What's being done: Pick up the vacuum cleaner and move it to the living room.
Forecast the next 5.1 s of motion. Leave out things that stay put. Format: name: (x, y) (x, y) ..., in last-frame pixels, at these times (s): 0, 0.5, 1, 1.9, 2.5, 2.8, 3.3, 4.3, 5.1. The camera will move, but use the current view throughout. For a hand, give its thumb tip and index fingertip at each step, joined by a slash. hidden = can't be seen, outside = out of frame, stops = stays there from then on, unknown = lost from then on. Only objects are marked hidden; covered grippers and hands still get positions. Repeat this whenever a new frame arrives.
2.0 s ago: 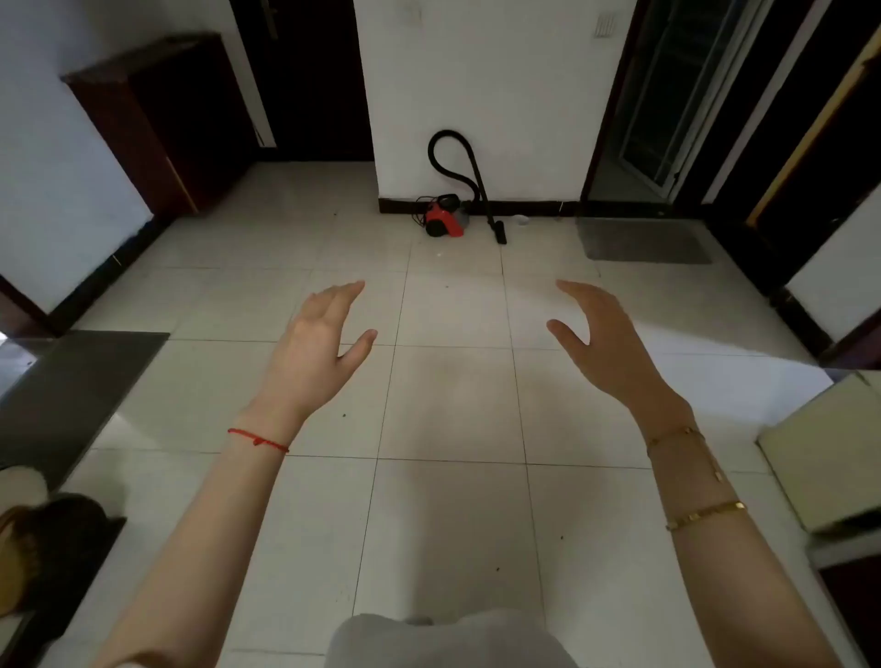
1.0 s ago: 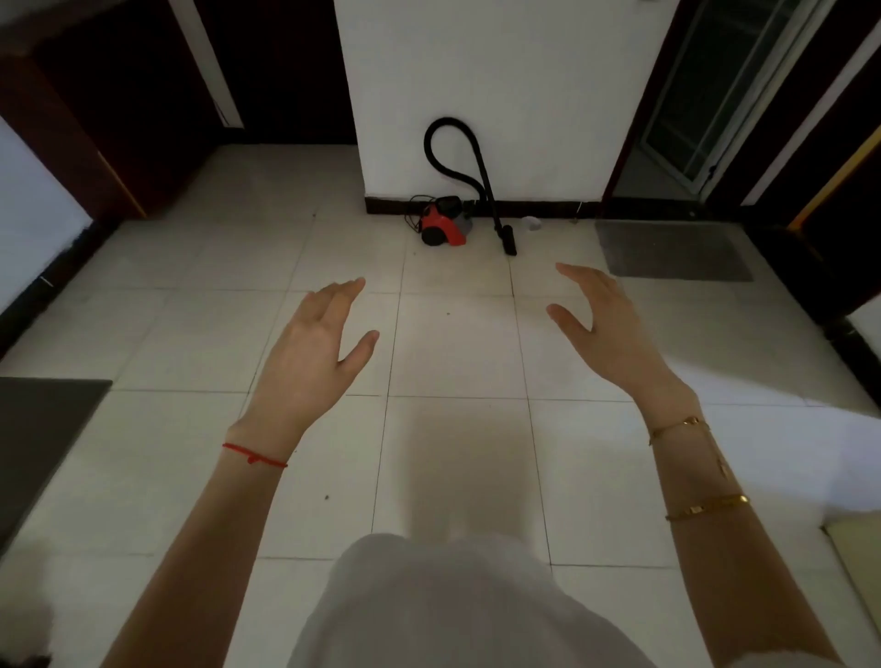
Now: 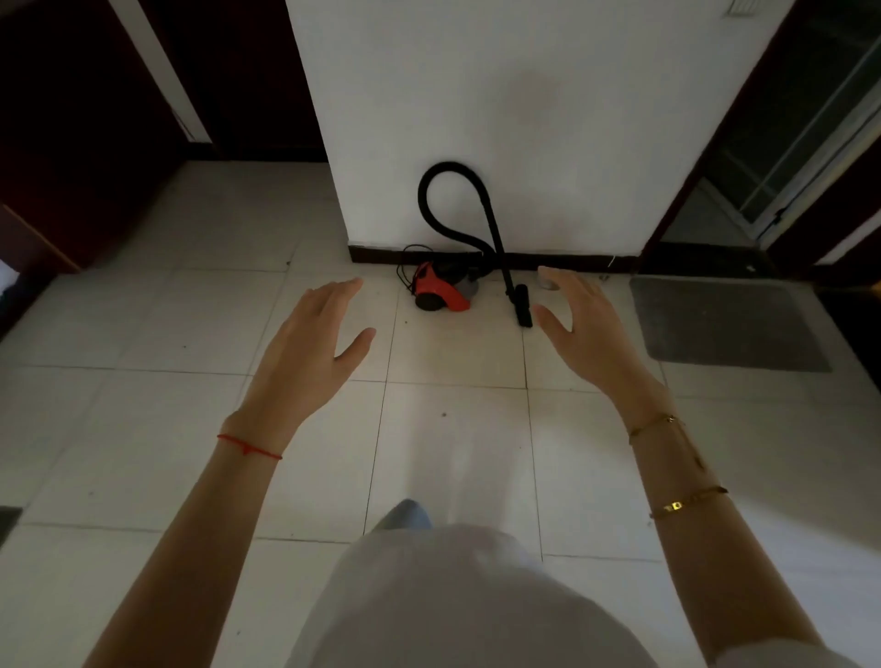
red canister vacuum cleaner: (442, 287) (442, 287) (442, 287) (442, 287) (442, 287) (442, 287) (442, 287) (444, 285) (441, 233)
black ribbed vacuum hose: (436, 169) (436, 169) (436, 169) (436, 169) (436, 169) (436, 169) (431, 169) (425, 185) (445, 42)
black vacuum wand with floor nozzle: (512, 289) (512, 289) (512, 289) (512, 289) (512, 289) (512, 289) (510, 278) (504, 277) (507, 242)
black power cord with plug: (407, 267) (407, 267) (407, 267) (407, 267) (407, 267) (413, 259) (415, 254) (425, 259) (423, 199)
left hand: (372, 330)/(357, 279) (387, 179)/(378, 152) (401, 113)/(398, 94) (420, 210)/(417, 202) (430, 250)/(425, 243) (430, 260)/(424, 257) (430, 248)/(429, 246) (450, 262)/(449, 258) (453, 194)/(453, 190)
right hand: (534, 306)/(543, 269) (484, 176)/(490, 157) (479, 125)/(485, 113) (470, 206)/(485, 190) (466, 242)/(487, 216) (470, 243)/(493, 218) (479, 235)/(492, 221) (476, 234)/(481, 226) (499, 155)/(502, 144)

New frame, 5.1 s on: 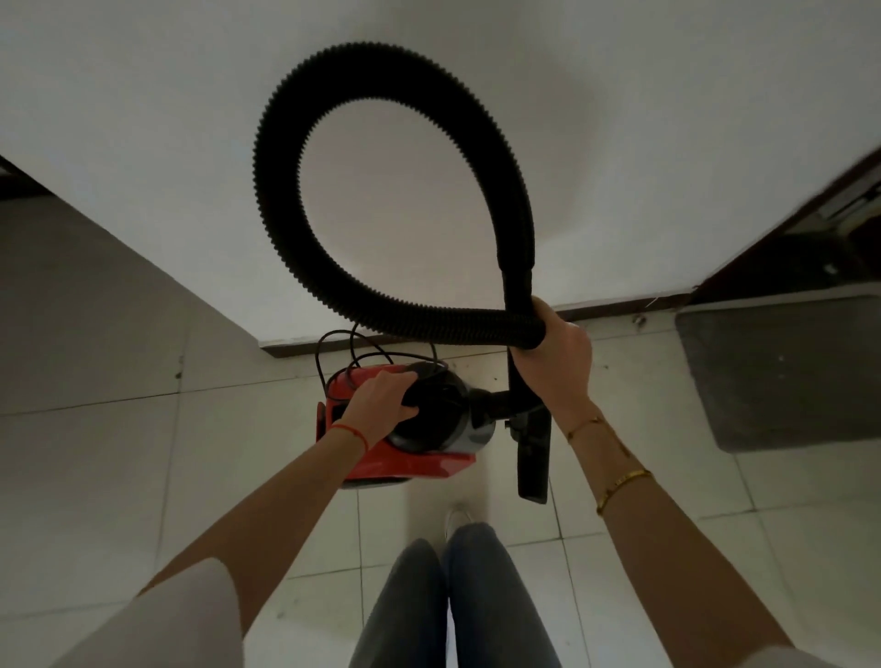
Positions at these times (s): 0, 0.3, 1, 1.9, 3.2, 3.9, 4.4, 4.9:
red canister vacuum cleaner: (406, 424) (413, 448) (464, 461) outside hidden hidden hidden hidden
black ribbed vacuum hose: (317, 85) outside hidden hidden hidden hidden hidden hidden
black vacuum wand with floor nozzle: (527, 406) (568, 425) (637, 512) outside hidden hidden hidden hidden
black power cord with plug: (358, 351) (350, 348) (450, 344) outside hidden hidden hidden hidden
left hand: (418, 404)/(417, 383) (433, 424)/(433, 389) (498, 456)/(512, 417) outside unknown
right hand: (515, 333)/(517, 304) (585, 328)/(593, 286) (755, 457)/(786, 399) unknown

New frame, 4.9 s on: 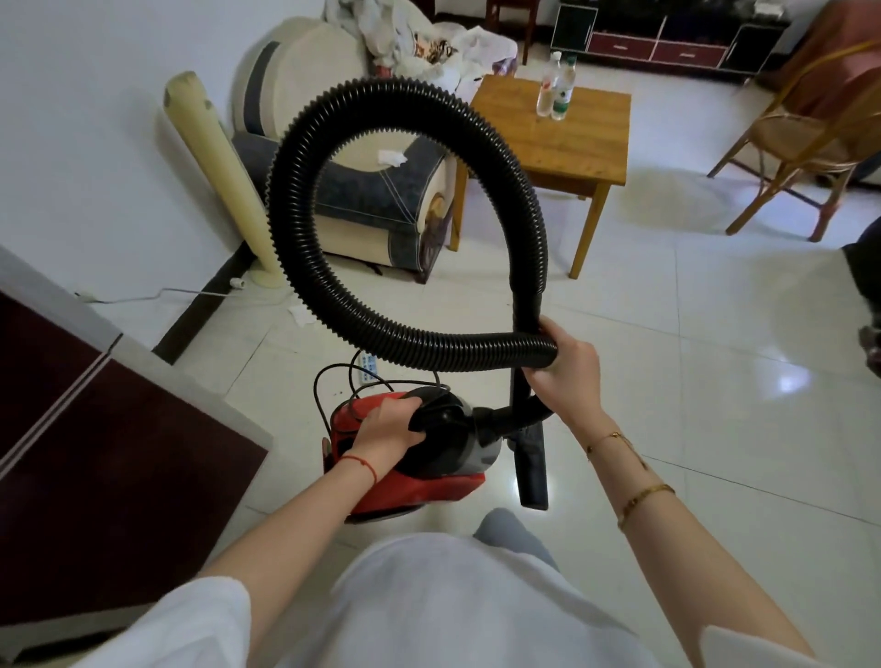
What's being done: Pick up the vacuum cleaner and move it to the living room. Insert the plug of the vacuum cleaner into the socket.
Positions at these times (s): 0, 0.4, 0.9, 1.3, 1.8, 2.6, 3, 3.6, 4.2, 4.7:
red canister vacuum cleaner: (412, 449) (429, 341) (438, 248) (423, 225) (419, 249) (423, 297) stops
black ribbed vacuum hose: (335, 117) (354, 54) (335, 19) (339, 37) (348, 115) (362, 195) (365, 203) (365, 216) (380, 267) (380, 267)
black vacuum wand with floor nozzle: (524, 420) (511, 335) (494, 246) (482, 233) (470, 254) (462, 281) stops
black power cord with plug: (352, 380) (377, 286) (385, 213) (376, 194) (379, 224) (396, 279) (395, 283) (394, 284) (380, 307) (379, 322)
left hand: (417, 429)/(417, 421) (435, 318)/(433, 309) (441, 228)/(436, 223) (431, 207)/(424, 204) (424, 234)/(418, 231) (421, 287)/(416, 283) (424, 286)/(416, 283) (404, 284)/(406, 287) (373, 306)/(375, 305) (368, 330)/(372, 328)
right hand: (525, 354)/(522, 317) (509, 237)/(504, 210) (481, 144)/(471, 125) (461, 133)/(452, 117) (448, 178)/(440, 164) (432, 236)/(429, 224) (433, 237)/(431, 227) (431, 245)/(431, 232) (404, 275)/(401, 270) (391, 306)/(391, 309)

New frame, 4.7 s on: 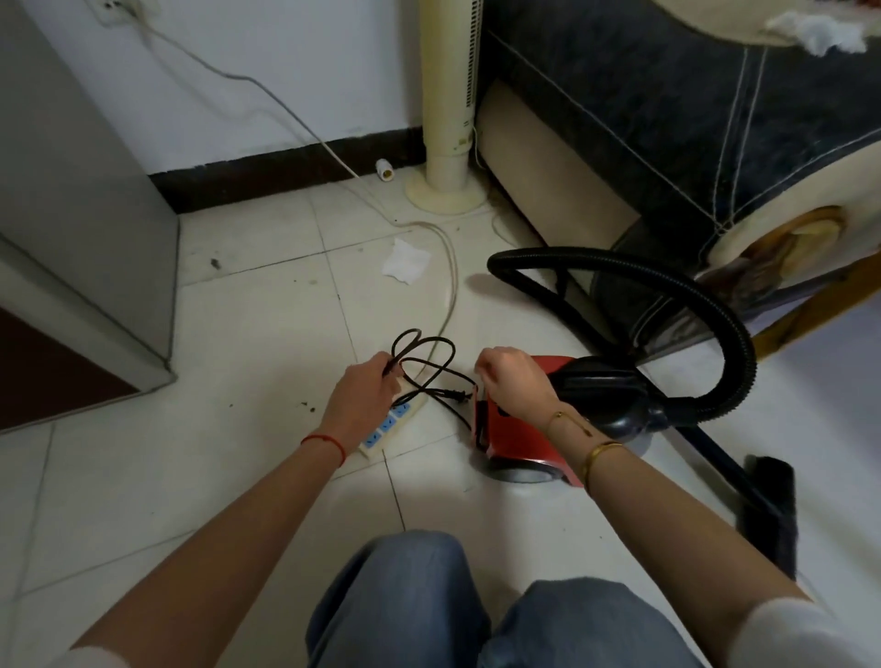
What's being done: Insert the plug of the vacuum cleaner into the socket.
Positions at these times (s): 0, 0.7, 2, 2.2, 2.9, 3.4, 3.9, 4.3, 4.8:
black power cord with plug: (425, 376) (419, 386) (411, 371) (395, 379) (394, 382) (371, 383) (337, 400) (332, 423) (318, 428)
white power strip with blue sockets: (391, 419) (391, 419) (391, 419) (391, 419) (391, 419) (391, 419) (371, 420) (352, 417) (351, 419)
left hand: (387, 371)/(399, 375) (384, 432)/(392, 430) (395, 418)/(387, 412) (389, 432)/(384, 427) (375, 421)/(371, 418) (347, 432)/(350, 432) (369, 445)/(345, 416) (342, 448)/(318, 414) (342, 450)/(321, 420)
right hand: (486, 366)/(482, 373) (441, 363)/(444, 373) (400, 385)/(418, 403) (384, 401)/(393, 414) (393, 404)/(400, 409) (383, 398)/(388, 411) (356, 395)/(364, 397) (342, 410)/(351, 409) (328, 415)/(328, 413)

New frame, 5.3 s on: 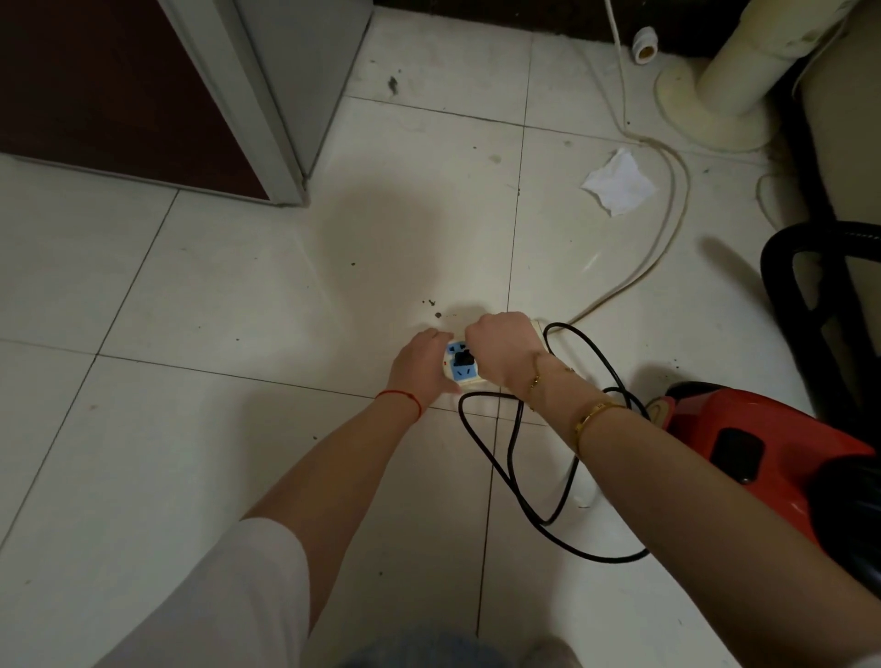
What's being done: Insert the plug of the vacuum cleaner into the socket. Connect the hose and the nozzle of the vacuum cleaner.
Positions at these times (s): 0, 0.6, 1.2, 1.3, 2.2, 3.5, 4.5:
black ribbed vacuum hose: (819, 237) (819, 237) (819, 237) (819, 237) (819, 237) outside outside
black power cord with plug: (465, 358) (462, 360) (459, 363) (462, 360) (510, 405) (510, 405) hidden
white power strip with blue sockets: (486, 355) (486, 355) (490, 355) (490, 356) (542, 393) hidden hidden
left hand: (461, 390)/(452, 342) (463, 391)/(450, 346) (459, 390)/(451, 343) (456, 391)/(450, 343) (750, 480)/(775, 432) outside outside
right hand: (482, 345)/(476, 337) (475, 345)/(472, 339) (472, 353)/(468, 347) (468, 349)/(471, 346) outside outside outside

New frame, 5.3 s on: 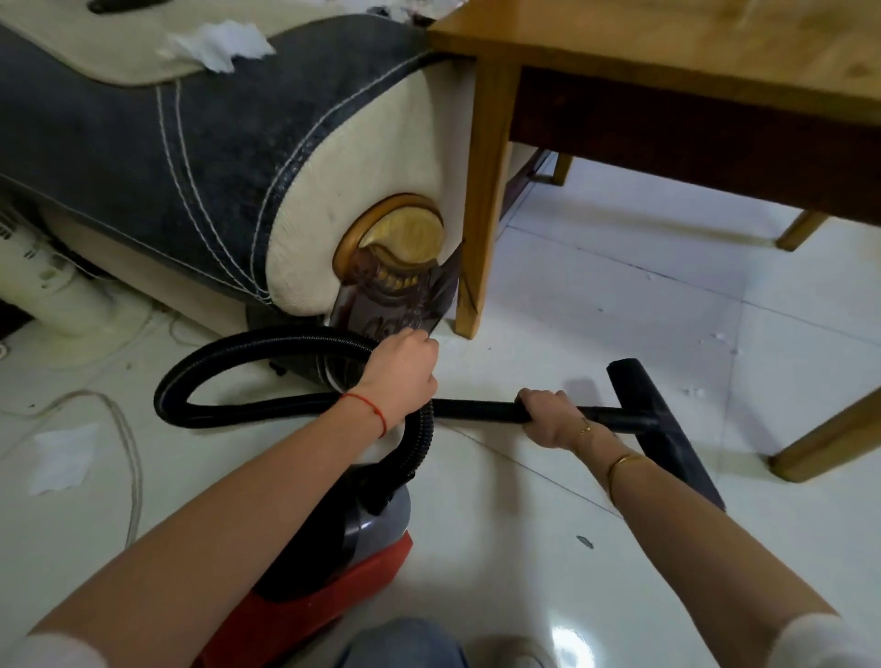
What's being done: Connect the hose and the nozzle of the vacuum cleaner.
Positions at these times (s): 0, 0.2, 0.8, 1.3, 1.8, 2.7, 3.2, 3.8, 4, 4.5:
black ribbed vacuum hose: (255, 344) (261, 336) (213, 382) (168, 301) (70, 356) outside outside outside outside outside
black vacuum wand with floor nozzle: (571, 416) (600, 417) (572, 436) (568, 399) (567, 380) (530, 372) (489, 405) (487, 381) (499, 342) (525, 374)
left hand: (426, 364)/(428, 356) (438, 372)/(427, 367) (435, 409)/(422, 395) (417, 369)/(418, 331) (338, 340)/(354, 315) (352, 359)/(356, 334) (275, 358)/(272, 320) (300, 390)/(286, 344) (356, 373)/(337, 330) (393, 424)/(375, 378)
right hand: (531, 417)/(521, 407) (560, 419)/(550, 409) (536, 443)/(524, 426) (539, 406)/(526, 384) (574, 397)/(555, 377) (397, 371)/(385, 345) (355, 390)/(359, 365) (375, 392)/(381, 372) (415, 361)/(412, 340) (428, 407)/(430, 387)

